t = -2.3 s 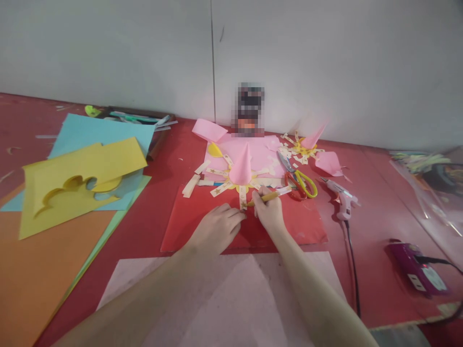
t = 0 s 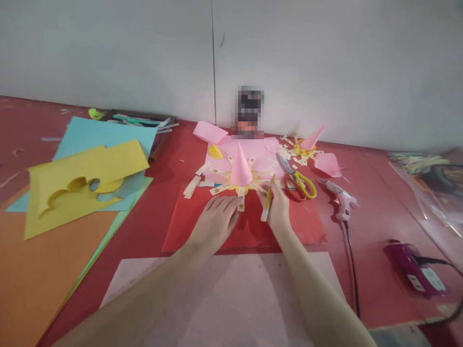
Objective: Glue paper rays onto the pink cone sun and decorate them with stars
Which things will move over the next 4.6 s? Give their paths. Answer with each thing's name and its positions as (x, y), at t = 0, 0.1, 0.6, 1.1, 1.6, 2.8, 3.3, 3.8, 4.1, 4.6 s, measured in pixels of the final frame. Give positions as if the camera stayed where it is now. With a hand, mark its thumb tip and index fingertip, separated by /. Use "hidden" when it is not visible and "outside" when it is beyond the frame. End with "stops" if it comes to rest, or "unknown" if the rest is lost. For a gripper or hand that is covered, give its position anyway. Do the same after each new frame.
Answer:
yellow marker pen: (268, 200) (269, 200) (273, 203) (274, 204) (265, 215) (259, 200) (265, 195) (263, 199) (260, 205) (260, 207)
left hand: (234, 213)/(242, 201) (234, 213)/(243, 201) (239, 215)/(249, 204) (239, 213)/(247, 197) (229, 211)/(237, 195) (226, 196)/(233, 193) (227, 196)/(232, 190) (227, 191)/(234, 190) (228, 195)/(235, 190) (229, 195)/(237, 187)
right hand: (260, 191)/(259, 188) (261, 190)/(260, 186) (262, 191)/(260, 189) (265, 189)/(263, 186) (252, 199)/(249, 193) (249, 192)/(248, 188) (262, 188)/(261, 181) (254, 191)/(254, 186) (250, 195)/(251, 189) (250, 197)/(250, 190)

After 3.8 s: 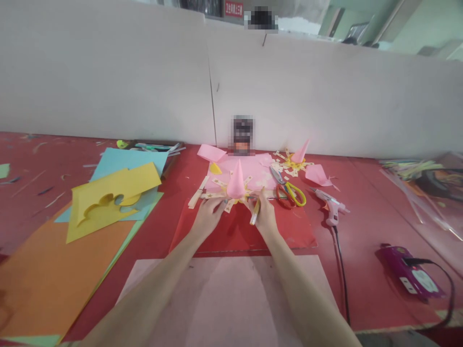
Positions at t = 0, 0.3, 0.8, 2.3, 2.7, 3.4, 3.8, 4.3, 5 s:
pink cone sun with paper rays: (236, 187) (238, 185) (240, 185) (241, 192) (241, 193) stops
left hand: (225, 201)/(231, 201) (226, 205)/(232, 200) (227, 204)/(234, 198) (222, 207)/(229, 204) (223, 206)/(229, 203) (223, 206)/(228, 201) (220, 207)/(225, 201) (232, 221)/(240, 215) (238, 229)/(244, 219)

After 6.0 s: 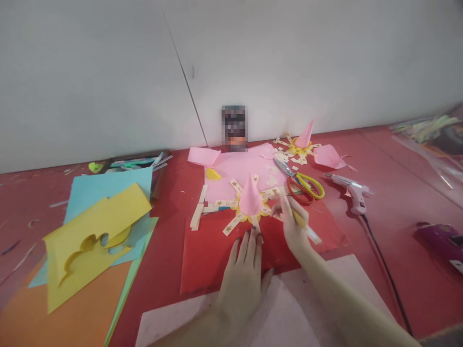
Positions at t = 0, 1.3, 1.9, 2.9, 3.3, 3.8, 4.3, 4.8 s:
yellow marker pen: (300, 221) (301, 211) (294, 214) (280, 211) stops
right hand: (282, 198)/(272, 203) (288, 200)/(286, 219) (284, 200)/(275, 221) (258, 210)/(268, 217) (259, 210)/(267, 217) (259, 212)/(268, 218) (260, 214)/(269, 218) (259, 216)/(268, 221)

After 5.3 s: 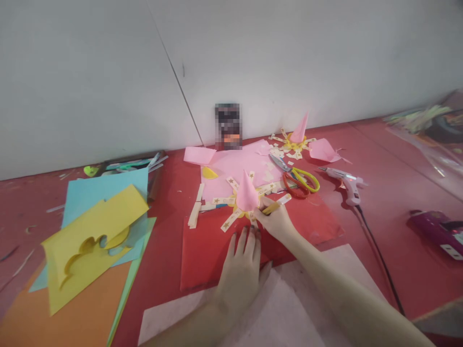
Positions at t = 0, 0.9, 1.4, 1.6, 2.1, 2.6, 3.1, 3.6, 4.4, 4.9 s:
right hand: (256, 211)/(266, 215) (254, 213)/(263, 218) (259, 206)/(267, 213) (265, 200)/(266, 216) (261, 201)/(258, 220) (257, 205)/(254, 211) (260, 199)/(264, 210) (258, 203)/(267, 215) stops

